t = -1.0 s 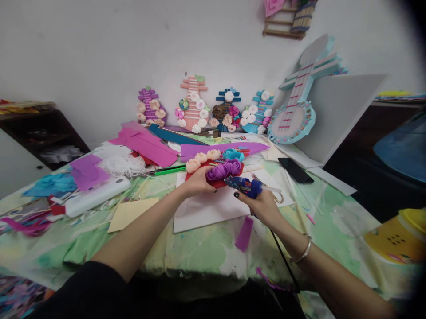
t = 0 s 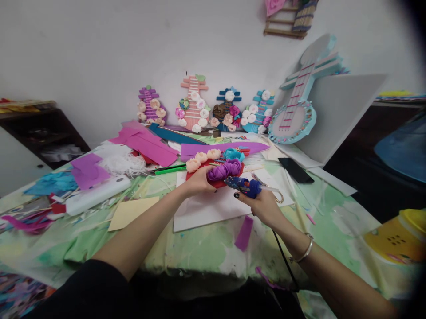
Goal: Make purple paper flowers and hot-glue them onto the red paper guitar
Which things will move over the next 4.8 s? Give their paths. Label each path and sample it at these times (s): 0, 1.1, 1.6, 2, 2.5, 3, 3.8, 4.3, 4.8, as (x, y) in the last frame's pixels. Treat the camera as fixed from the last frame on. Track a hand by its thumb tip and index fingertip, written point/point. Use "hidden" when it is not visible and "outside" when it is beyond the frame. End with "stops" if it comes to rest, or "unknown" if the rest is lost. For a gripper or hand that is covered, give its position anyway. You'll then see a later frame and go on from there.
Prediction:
right hand: (235, 193)/(236, 190) (285, 200)/(241, 199) (263, 194)/(241, 197) (300, 194)/(245, 196) (293, 187)/(246, 195) (284, 185)/(246, 199) (271, 190)/(241, 198) (276, 193)/(240, 201) (278, 188)/(243, 198)

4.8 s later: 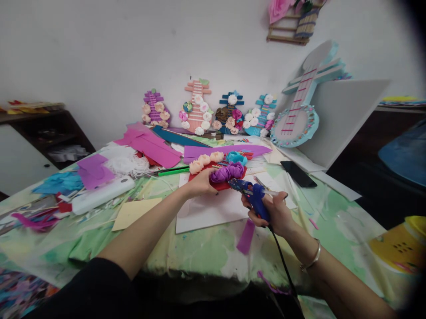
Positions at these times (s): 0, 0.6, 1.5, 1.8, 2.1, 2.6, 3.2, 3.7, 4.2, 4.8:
blue hot glue gun: (252, 191) (258, 192) (265, 195) (268, 196) (266, 200) (263, 209) (268, 213) (280, 194) (299, 207) (298, 199)
right hand: (281, 191)/(245, 200) (293, 193)/(250, 201) (306, 198)/(256, 207) (307, 202)/(257, 207) (297, 208)/(257, 210) (290, 233)/(254, 212) (270, 253)/(260, 212) (278, 210)/(281, 200) (297, 218)/(306, 221) (293, 211)/(301, 214)

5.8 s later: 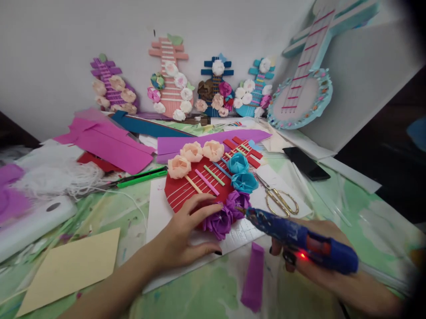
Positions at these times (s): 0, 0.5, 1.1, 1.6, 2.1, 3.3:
blue hot glue gun: (300, 238) (291, 255) (284, 251) (278, 249) (277, 249) (294, 268)
left hand: (217, 248)/(223, 207) (224, 246)/(228, 208) (224, 246)/(229, 210) (224, 245)/(229, 211) (223, 243)/(229, 211) (223, 247)/(228, 218)
right hand: (287, 253)/(280, 252) (280, 262)/(282, 265) (272, 261)/(273, 260) (269, 257)/(271, 259) (268, 261)/(274, 262) (280, 281)/(280, 266)

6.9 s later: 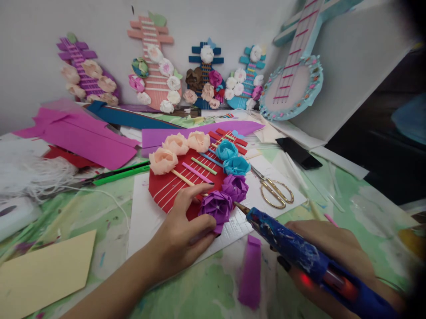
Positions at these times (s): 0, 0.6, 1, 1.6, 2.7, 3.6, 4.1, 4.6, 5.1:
blue hot glue gun: (305, 257) (285, 261) (279, 256) (276, 253) (277, 254) (301, 259) (320, 259) (319, 260) (293, 272)
left hand: (211, 227)/(215, 229) (209, 227)/(216, 230) (209, 227)/(218, 233) (211, 227)/(217, 232) (208, 223)/(212, 228) (205, 215)/(208, 221) (204, 216)/(207, 221) (206, 225)/(208, 227) (203, 219)/(208, 211)
right hand: (293, 264)/(286, 253) (281, 274)/(289, 275) (278, 271)/(286, 270) (271, 266)/(283, 268) (276, 272)/(285, 268) (286, 271)/(290, 267) (292, 259)/(281, 240) (290, 267)/(292, 263) (287, 283)/(297, 284)

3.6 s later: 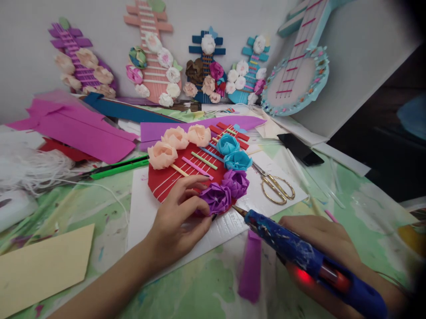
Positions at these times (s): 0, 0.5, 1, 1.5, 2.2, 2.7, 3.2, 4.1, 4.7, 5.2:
blue hot glue gun: (304, 255) (324, 255) (320, 255) (296, 268) (286, 274) (280, 266) (287, 271) (271, 260) (262, 254) (257, 248)
left hand: (206, 210)/(209, 216) (205, 211)/(208, 216) (206, 220)/(209, 222) (203, 214)/(209, 206) (188, 217)/(200, 195) (191, 214)/(210, 216) (196, 207)/(203, 218) (198, 201)/(208, 206) (199, 204)/(208, 208) (200, 204)/(210, 208)
right hand: (288, 266)/(291, 262) (295, 255)/(284, 236) (291, 262)/(293, 258) (289, 279)/(300, 280) (280, 293)/(270, 274) (270, 281)/(267, 273) (275, 288)/(277, 281) unknown

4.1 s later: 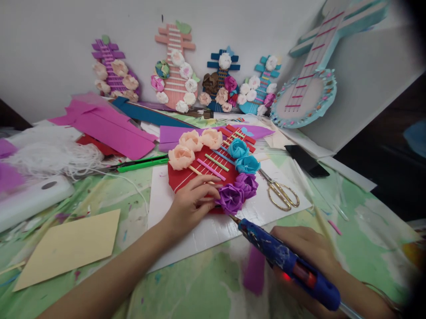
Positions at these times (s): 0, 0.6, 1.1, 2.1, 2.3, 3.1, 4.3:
blue hot glue gun: (276, 254) (267, 249) (263, 244) (266, 243) (267, 243) (270, 243) (278, 246)
left hand: (212, 198)/(220, 203) (212, 201)/(221, 205) (213, 201)/(223, 205) (215, 202)/(222, 204) (216, 203)/(223, 204) (217, 203)/(223, 202) (220, 202)/(222, 187)

